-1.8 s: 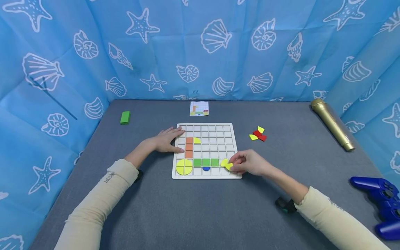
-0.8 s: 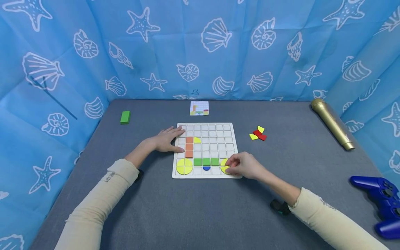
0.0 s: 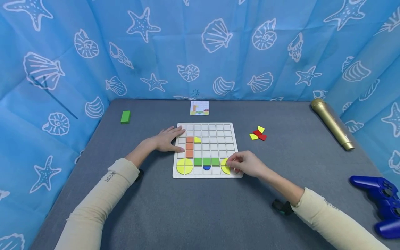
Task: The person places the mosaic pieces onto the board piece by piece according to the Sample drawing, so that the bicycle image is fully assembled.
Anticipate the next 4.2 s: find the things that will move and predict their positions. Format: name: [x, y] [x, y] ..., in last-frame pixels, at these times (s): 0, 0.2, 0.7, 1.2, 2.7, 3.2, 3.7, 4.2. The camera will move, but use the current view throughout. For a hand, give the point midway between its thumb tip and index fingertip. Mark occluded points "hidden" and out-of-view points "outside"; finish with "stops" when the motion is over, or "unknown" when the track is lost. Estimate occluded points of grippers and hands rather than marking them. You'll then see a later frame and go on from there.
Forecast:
right hand: [231, 165] [231, 166] [230, 164] [237, 160] [267, 133] [262, 131] [256, 135] [252, 135]

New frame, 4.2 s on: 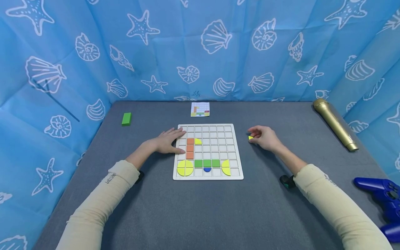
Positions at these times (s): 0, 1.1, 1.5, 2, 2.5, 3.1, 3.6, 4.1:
yellow quarter-circle tile: [251, 138] [250, 146] [245, 152] [239, 162] [235, 169] stops
right hand: [253, 136] [254, 143] [250, 150] [243, 161] [240, 169] [239, 170] [239, 166] [244, 160]

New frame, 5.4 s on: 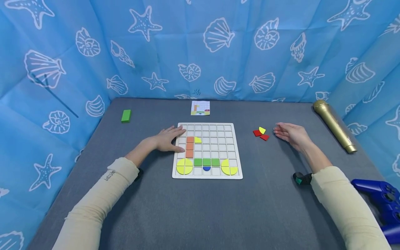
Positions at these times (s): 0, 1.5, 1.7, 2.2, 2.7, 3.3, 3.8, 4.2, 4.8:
yellow quarter-circle tile: [262, 131] [263, 129] [265, 126] [259, 128] [252, 131] [243, 142] [238, 154] [234, 158] [233, 162]
right hand: [282, 123] [267, 129] [267, 127] [264, 127] [255, 130] [246, 141] [240, 154] [237, 159] [236, 160]

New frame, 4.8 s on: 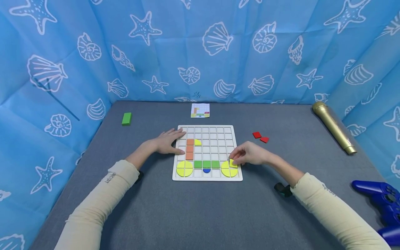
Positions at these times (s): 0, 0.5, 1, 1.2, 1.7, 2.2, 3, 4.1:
right hand: [236, 162] [235, 159] [236, 158] [237, 156] [247, 140] [267, 126] [267, 132] [265, 138]

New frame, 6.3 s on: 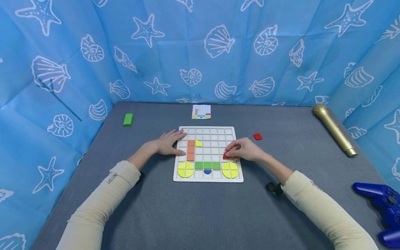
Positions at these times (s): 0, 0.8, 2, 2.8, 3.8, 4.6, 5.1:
right hand: [230, 154] [228, 151] [223, 150] [223, 150] [243, 122] [260, 121] [260, 130]

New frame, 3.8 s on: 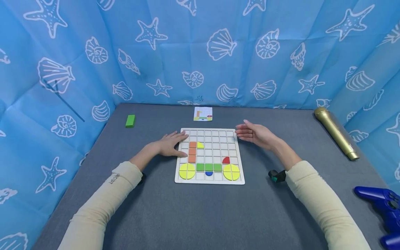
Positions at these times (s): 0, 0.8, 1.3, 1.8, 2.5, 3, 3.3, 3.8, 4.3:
red square tile: [259, 139] [259, 139] [259, 141] [259, 142] [261, 140] [252, 143] [246, 148] [238, 154] [233, 159]
right hand: [245, 125] [262, 123] [262, 133] [262, 140] [264, 139] [257, 142] [251, 147] [243, 153] [238, 157]

